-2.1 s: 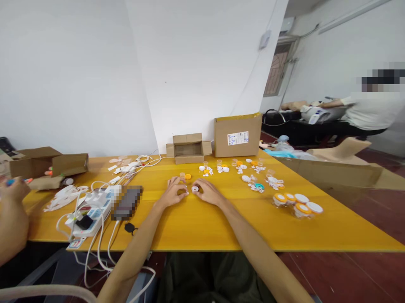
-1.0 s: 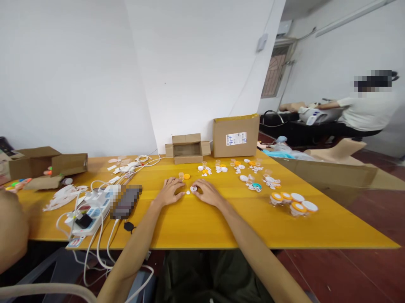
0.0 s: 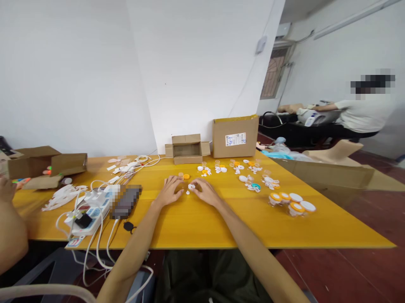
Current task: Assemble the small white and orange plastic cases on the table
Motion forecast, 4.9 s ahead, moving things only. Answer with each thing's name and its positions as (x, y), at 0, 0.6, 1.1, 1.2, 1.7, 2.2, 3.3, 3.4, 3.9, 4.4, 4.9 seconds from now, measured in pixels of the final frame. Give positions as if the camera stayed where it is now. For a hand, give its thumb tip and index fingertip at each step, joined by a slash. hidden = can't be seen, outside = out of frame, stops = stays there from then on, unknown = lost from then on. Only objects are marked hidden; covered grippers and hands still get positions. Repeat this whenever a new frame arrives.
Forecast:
left hand: (182, 190)/(186, 184) (179, 190)/(185, 185) (179, 191)/(184, 186) (179, 190)/(184, 185) (178, 190)/(184, 185) (183, 192)/(189, 189) (189, 195)/(191, 192) (189, 195)/(191, 192) (190, 195)/(191, 192) (190, 196)/(192, 193) (185, 191)/(188, 186)

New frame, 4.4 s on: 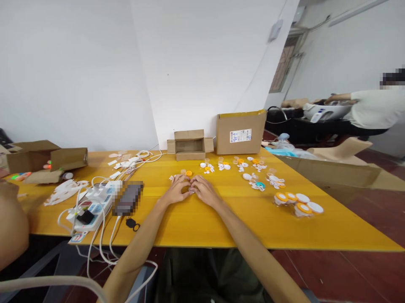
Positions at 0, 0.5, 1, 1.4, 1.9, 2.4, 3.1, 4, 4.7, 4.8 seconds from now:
left hand: (192, 192)/(194, 189) (187, 188)/(190, 183) (177, 181)/(183, 180) (179, 183)/(183, 184) (191, 193)/(193, 188) (192, 192)/(193, 190) (191, 192)/(193, 190) (191, 192)/(194, 188) (179, 183)/(182, 184) (179, 183)/(182, 185)
right hand: (191, 188)/(189, 191) (191, 187)/(188, 189) (188, 181)/(182, 180) (188, 180)/(185, 182) (196, 184)/(194, 187) stops

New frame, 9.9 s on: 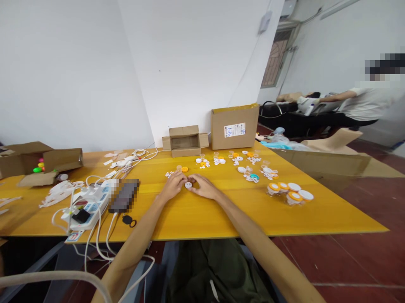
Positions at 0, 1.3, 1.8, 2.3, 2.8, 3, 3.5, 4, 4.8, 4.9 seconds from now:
left hand: (186, 179)/(187, 183) (187, 186)/(188, 187) (190, 187)/(188, 187) (190, 186)/(189, 186) (190, 187)/(189, 186) (189, 187)/(189, 186) (189, 186)/(188, 185) (176, 179)/(178, 180) stops
right hand: (188, 189)/(185, 182) (191, 185)/(189, 187) stops

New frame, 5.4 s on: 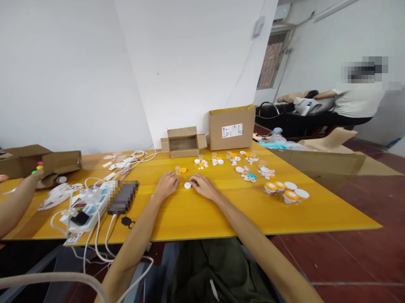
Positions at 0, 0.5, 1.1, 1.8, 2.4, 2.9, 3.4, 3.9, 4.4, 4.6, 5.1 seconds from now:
left hand: (176, 181)/(178, 185) (176, 181)/(177, 185) (184, 182)/(185, 185) (186, 183)/(187, 187) stops
right hand: (190, 183)/(188, 185) (190, 183)/(188, 185) (191, 184)/(187, 185) (187, 189)/(185, 186) (187, 189)/(186, 186) (187, 189)/(186, 186) (187, 189)/(186, 186) (187, 189)/(186, 186) (187, 189)/(186, 186) (187, 189)/(186, 186) (193, 178)/(186, 176)

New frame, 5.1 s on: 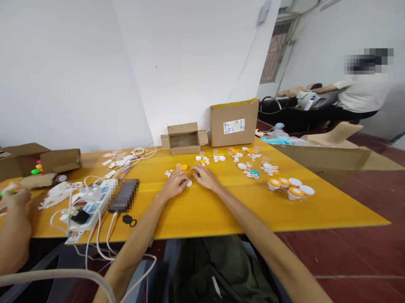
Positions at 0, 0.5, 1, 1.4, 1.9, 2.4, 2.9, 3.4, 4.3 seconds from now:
orange round plastic lid: (184, 167) (189, 170) (193, 173) (192, 176) (189, 179) stops
right hand: (194, 175)/(187, 173) (186, 172)/(184, 173) (191, 171)/(194, 175) (191, 175)/(192, 179) (189, 181)/(189, 182) (188, 184)/(187, 181) (188, 184)/(186, 180) stops

